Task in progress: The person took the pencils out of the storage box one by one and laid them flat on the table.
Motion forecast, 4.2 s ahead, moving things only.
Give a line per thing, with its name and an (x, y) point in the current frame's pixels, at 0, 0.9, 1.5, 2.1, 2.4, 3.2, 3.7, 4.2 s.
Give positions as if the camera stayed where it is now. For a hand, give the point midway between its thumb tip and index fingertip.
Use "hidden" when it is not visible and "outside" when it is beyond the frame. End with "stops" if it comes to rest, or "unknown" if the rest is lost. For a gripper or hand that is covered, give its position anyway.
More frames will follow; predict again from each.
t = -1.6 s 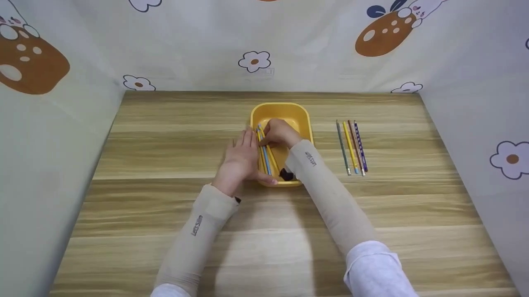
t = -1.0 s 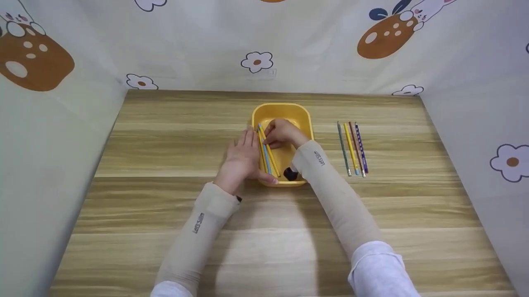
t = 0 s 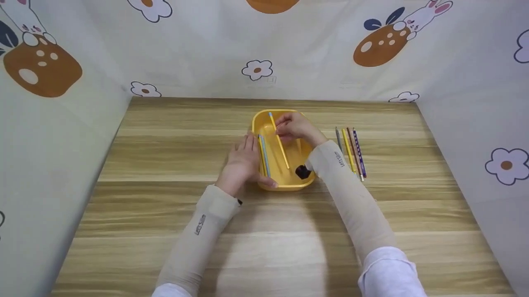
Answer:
yellow pencil with blue eraser: (279, 141) (301, 133) (313, 132) (325, 133) (331, 135) (353, 139) (363, 143) (367, 147)
right hand: (273, 131) (294, 124) (306, 122) (319, 123) (326, 126) (349, 130) (358, 134) (362, 138)

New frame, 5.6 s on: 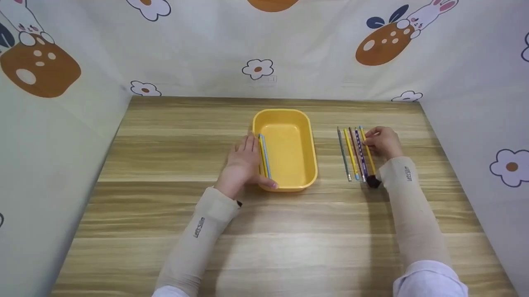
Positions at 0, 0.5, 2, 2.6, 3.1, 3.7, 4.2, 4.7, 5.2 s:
right hand: (362, 142) (362, 144) (362, 136) (355, 132) (343, 128) (323, 124) (306, 121) (284, 123) (270, 128)

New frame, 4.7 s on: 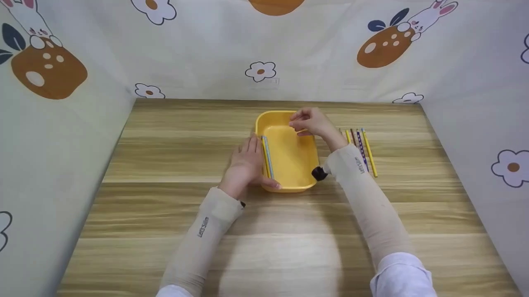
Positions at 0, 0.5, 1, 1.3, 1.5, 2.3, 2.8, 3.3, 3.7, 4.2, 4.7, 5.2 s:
light blue pencil: (269, 158) (269, 158) (269, 158) (269, 158) (269, 158) (274, 159) (275, 159) (276, 159) (279, 156) (282, 149) (289, 144) (303, 140)
right hand: (287, 125) (273, 129) (270, 144) (268, 148) (265, 150) (267, 154) (267, 153) (269, 150) (271, 144) (274, 137) (280, 132) (294, 127)

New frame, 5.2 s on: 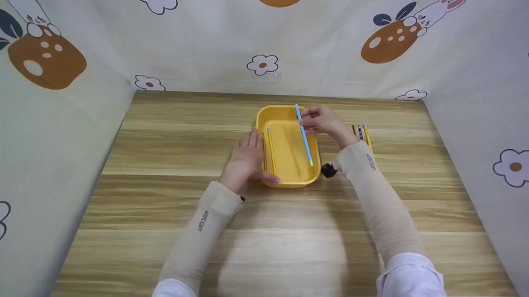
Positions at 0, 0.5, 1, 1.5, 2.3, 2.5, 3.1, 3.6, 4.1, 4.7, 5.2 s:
light blue pencil: (304, 135) (318, 134) (331, 134) (346, 137) (369, 142) (373, 144) (381, 147) stops
right hand: (296, 122) (311, 120) (325, 121) (341, 123) (364, 130) (368, 131) (376, 136) (373, 138) stops

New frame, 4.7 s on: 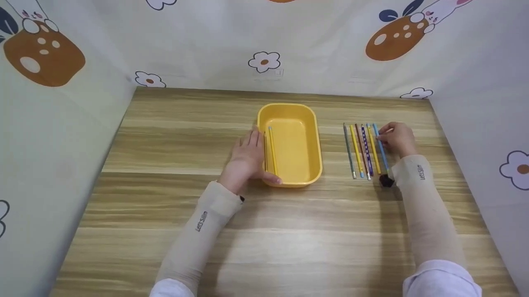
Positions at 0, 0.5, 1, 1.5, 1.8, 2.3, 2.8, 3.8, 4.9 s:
right hand: (376, 139) (376, 138) (378, 137) (377, 133) (371, 129) (357, 122) (341, 118) (306, 116) (271, 127)

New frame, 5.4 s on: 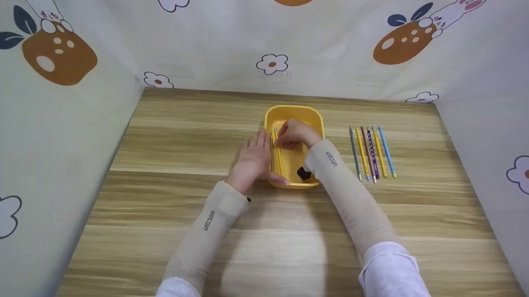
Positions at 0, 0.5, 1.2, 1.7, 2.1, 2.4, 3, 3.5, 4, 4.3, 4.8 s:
yellow pencil with blue eraser: (279, 153) (284, 154) (286, 153) (286, 153) (287, 152) (287, 150) (286, 146) (288, 143) (293, 139) (298, 137) (308, 136)
right hand: (274, 144) (277, 147) (280, 146) (281, 146) (281, 146) (280, 145) (277, 140) (280, 136) (285, 129) (290, 126) (300, 124)

